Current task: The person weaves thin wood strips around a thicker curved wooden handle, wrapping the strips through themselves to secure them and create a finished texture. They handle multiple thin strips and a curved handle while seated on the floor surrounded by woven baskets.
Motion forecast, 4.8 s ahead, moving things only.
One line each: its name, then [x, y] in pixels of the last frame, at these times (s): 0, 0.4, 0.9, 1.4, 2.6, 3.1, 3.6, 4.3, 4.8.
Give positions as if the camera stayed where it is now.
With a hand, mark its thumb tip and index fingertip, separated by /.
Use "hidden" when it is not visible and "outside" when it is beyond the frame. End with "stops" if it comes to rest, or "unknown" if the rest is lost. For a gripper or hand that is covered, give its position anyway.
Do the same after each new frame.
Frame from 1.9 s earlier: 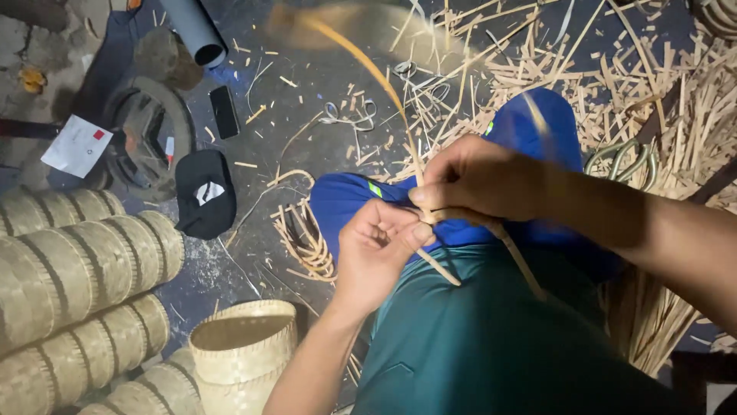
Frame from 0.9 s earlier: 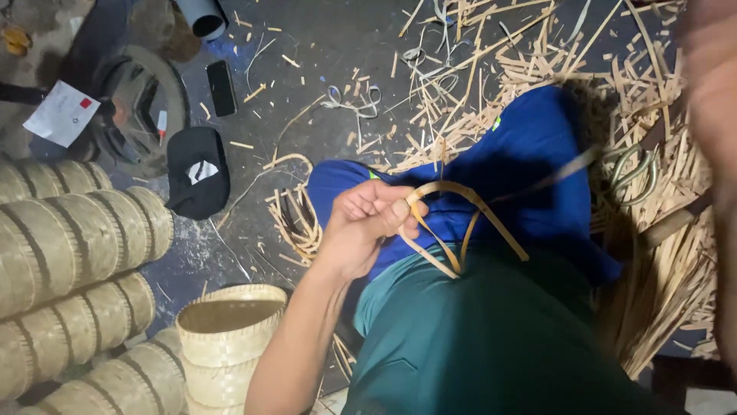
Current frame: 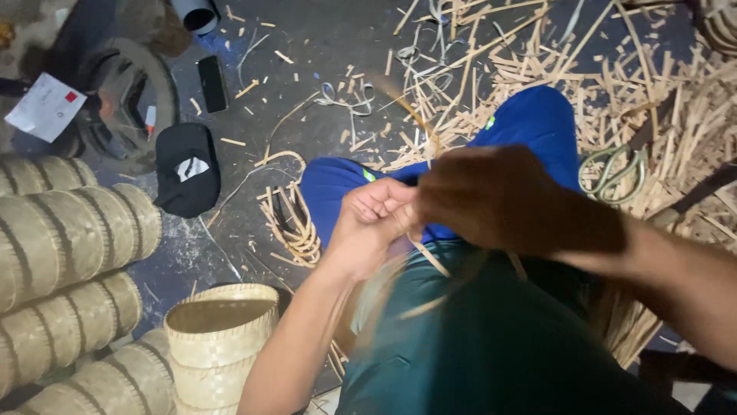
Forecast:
U-shaped wooden handle: [415, 236] [442, 199] [444, 210] [435, 183] [427, 189] [427, 173] [413, 236] [399, 229] [369, 217]
long thin yellowish strip: [424, 129] [371, 279] [378, 293] [448, 208] [463, 244] [576, 133] [449, 217] [407, 204] [377, 227]
left hand: [415, 208]/[419, 202] [425, 215]/[425, 207] [431, 221]/[432, 202] [412, 202]/[412, 198] [413, 210]/[418, 187] [413, 200]/[414, 185] [374, 321]/[403, 299] [365, 230]/[383, 221] [354, 230]/[364, 214]
right hand: [429, 222]/[429, 215] [416, 180]/[432, 198] [431, 190]/[458, 216] [442, 275]/[434, 236] [510, 155]/[498, 144] [430, 222]/[430, 202] [427, 320]/[430, 322] [422, 219]/[422, 221] [397, 230]/[408, 243]

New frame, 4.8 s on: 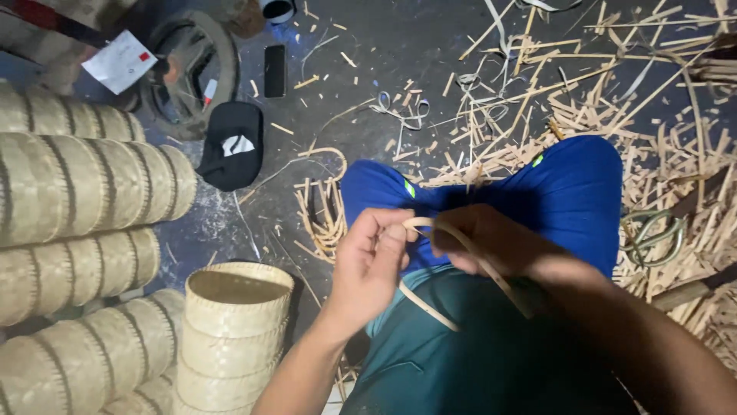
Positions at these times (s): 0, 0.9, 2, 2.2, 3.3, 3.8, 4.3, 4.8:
U-shaped wooden handle: [417, 221] [404, 231] [391, 251] [395, 252] [382, 328] [392, 258] [389, 244] [392, 256]
long thin yellowish strip: [419, 233] [415, 257] [402, 267] [395, 237] [384, 262] [386, 259] [391, 267] [384, 245]
left hand: [401, 231]/[411, 219] [386, 245]/[392, 233] [376, 262]/[383, 249] [380, 262]/[385, 249] [377, 262]/[381, 258] [376, 265]/[383, 255] [374, 253]/[380, 243] [379, 261]/[383, 259]
right hand: [435, 240]/[442, 255] [435, 280]/[427, 272] [428, 289]/[421, 286] [405, 221]/[401, 222] [413, 270]/[402, 265] [404, 244]/[407, 246] [421, 304]/[410, 289] [396, 214]/[385, 204]

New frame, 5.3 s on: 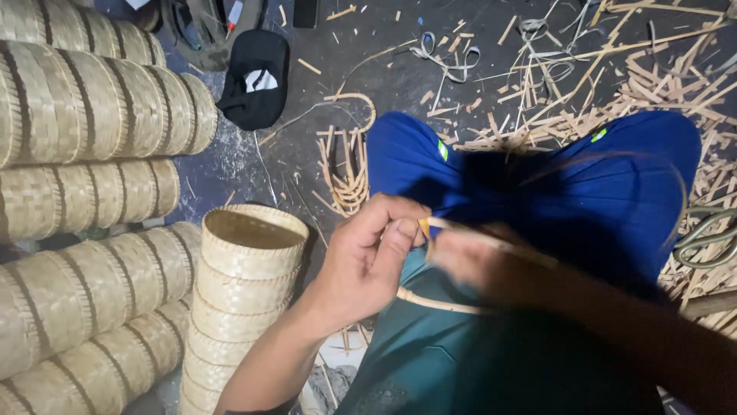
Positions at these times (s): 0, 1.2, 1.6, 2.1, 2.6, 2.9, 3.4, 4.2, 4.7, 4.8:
U-shaped wooden handle: [433, 221] [413, 177] [468, 206] [469, 212] [477, 151] [467, 161] [453, 176] [463, 207] [463, 223] [460, 225]
long thin yellowish strip: [427, 236] [438, 196] [478, 184] [476, 220] [475, 205] [469, 201] [460, 200] [467, 181] [470, 225] [463, 228]
left hand: [411, 225]/[422, 220] [412, 178]/[420, 168] [454, 201]/[458, 199] [461, 214]/[474, 201] [447, 182]/[453, 162] [440, 177]/[443, 158] [434, 182]/[448, 167] [453, 210]/[458, 206] [460, 225]/[472, 210] [457, 231]/[470, 212]
right hand: [445, 265]/[442, 260] [460, 226]/[440, 218] [499, 177]/[487, 167] [494, 268]/[486, 237] [489, 240]/[502, 228] [489, 238]/[489, 236] [494, 241]/[490, 237] [489, 170]/[483, 168] [488, 246]/[485, 244] [483, 237]/[483, 240]

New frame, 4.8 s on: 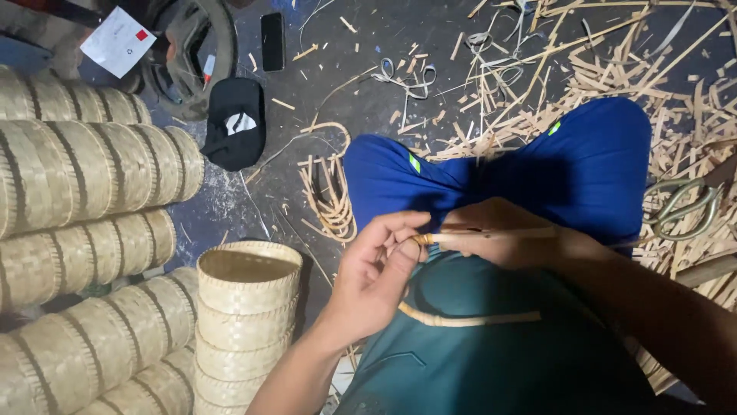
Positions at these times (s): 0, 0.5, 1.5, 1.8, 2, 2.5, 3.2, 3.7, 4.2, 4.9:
U-shaped wooden handle: [417, 240] [423, 247] [425, 251] [393, 311] [409, 220] [417, 224] [361, 177] [215, 123] [362, 234] [444, 258]
long thin yellowish strip: [427, 240] [432, 251] [594, 135] [417, 215] [431, 249] [550, 207] [402, 203] [406, 151] [455, 103] [368, 110]
left hand: [414, 246]/[425, 226] [416, 252]/[426, 241] [415, 256]/[420, 245] [408, 242]/[410, 230] [397, 231]/[401, 212] [411, 229]/[405, 215] [348, 197]/[349, 177] [209, 159]/[204, 138] [342, 189]/[352, 180] [469, 212]/[475, 211]
right hand: [452, 245]/[455, 248] [448, 262]/[446, 268] [453, 255]/[455, 250] [449, 220]/[437, 209] [466, 289]/[461, 272] [442, 234]/[423, 221] [452, 228]/[452, 222] [668, 185]/[672, 188] [663, 257]/[662, 264] [480, 192]/[482, 192]

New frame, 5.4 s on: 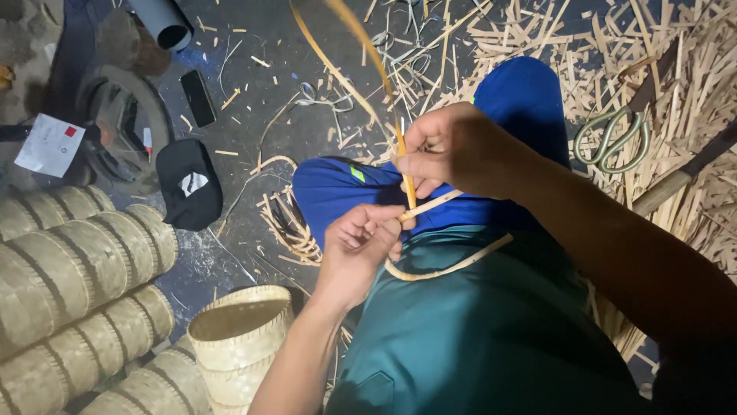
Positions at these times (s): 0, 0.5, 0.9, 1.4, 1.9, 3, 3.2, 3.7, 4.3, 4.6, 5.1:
long thin yellowish strip: [346, 23] [304, 140] [340, 150] [357, 208] [349, 201] [348, 160] [392, 152] [348, 211] [372, 195] [424, 247] [422, 239]
left hand: [395, 221]/[402, 214] [398, 226]/[404, 215] [397, 223]/[404, 216] [397, 224]/[404, 214] [402, 221]/[408, 212] [404, 222]/[409, 213] [404, 223]/[409, 213] [404, 230]/[407, 213] [405, 232]/[413, 217] [408, 235]/[417, 221] [402, 235]/[411, 221]
right hand: [404, 167]/[408, 168] [418, 200]/[429, 198] [434, 158]/[437, 161] [433, 191]/[438, 182] [448, 196]/[455, 186] [416, 242]/[431, 234] [419, 234]/[432, 231] [429, 233]/[430, 212] [460, 177]/[462, 176] [472, 180]/[495, 174] [445, 194]/[454, 182]

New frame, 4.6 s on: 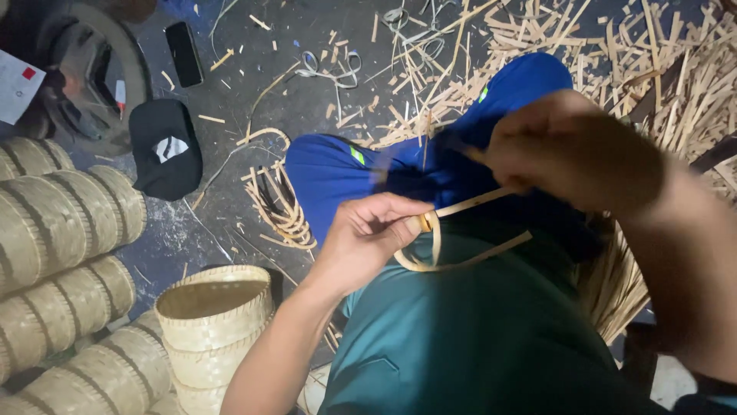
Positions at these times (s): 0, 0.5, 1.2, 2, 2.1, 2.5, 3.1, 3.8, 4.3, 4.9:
long thin yellowish strip: [436, 240] [435, 231] [441, 232] [489, 143] [489, 148] [397, 277] [380, 289] [370, 285] stops
left hand: [417, 225]/[428, 212] [411, 226]/[422, 211] [415, 231]/[428, 213] [407, 227]/[418, 211] [407, 226]/[417, 211] [404, 220]/[414, 206] [406, 225]/[415, 210] [396, 230]/[404, 212] [393, 231]/[403, 214] [401, 236]/[407, 217]
right hand: [500, 174]/[524, 171] [468, 187]/[478, 175] [451, 208]/[460, 199] [424, 269]/[418, 252] [420, 291]/[414, 273] [425, 384]/[414, 359] [475, 262]/[477, 227] [478, 204]/[469, 192] [494, 195]/[471, 212] [461, 204]/[468, 205]

